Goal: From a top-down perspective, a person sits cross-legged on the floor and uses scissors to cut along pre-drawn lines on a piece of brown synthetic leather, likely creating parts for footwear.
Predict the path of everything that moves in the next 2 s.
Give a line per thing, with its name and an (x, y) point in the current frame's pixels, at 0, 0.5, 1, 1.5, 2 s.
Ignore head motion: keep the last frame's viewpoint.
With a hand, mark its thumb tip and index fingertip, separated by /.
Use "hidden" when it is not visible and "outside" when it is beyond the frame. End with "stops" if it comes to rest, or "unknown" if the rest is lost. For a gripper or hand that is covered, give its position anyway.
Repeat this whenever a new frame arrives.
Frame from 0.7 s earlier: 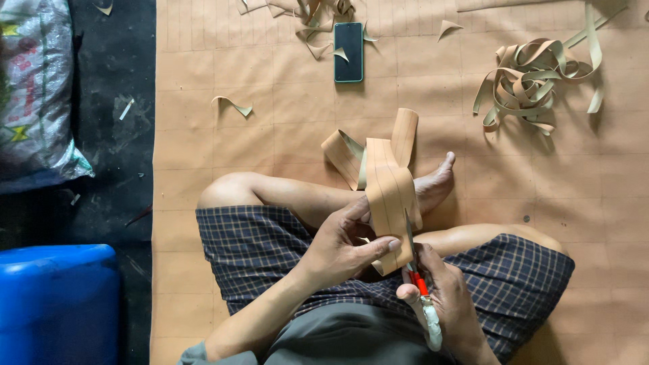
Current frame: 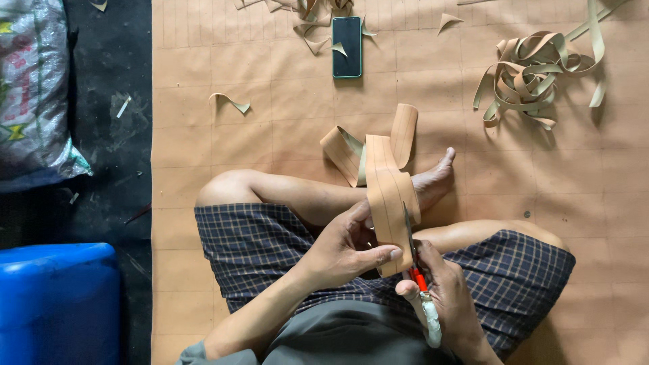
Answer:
left hand: (399, 252)/(402, 221) (395, 234)/(396, 205) (402, 247)/(402, 217) (405, 263)/(402, 228) (398, 238)/(401, 208)
right hand: (401, 285)/(401, 264) (396, 290)/(410, 285) (397, 285)/(406, 278) (397, 284)/(411, 282) (400, 289)/(403, 270)

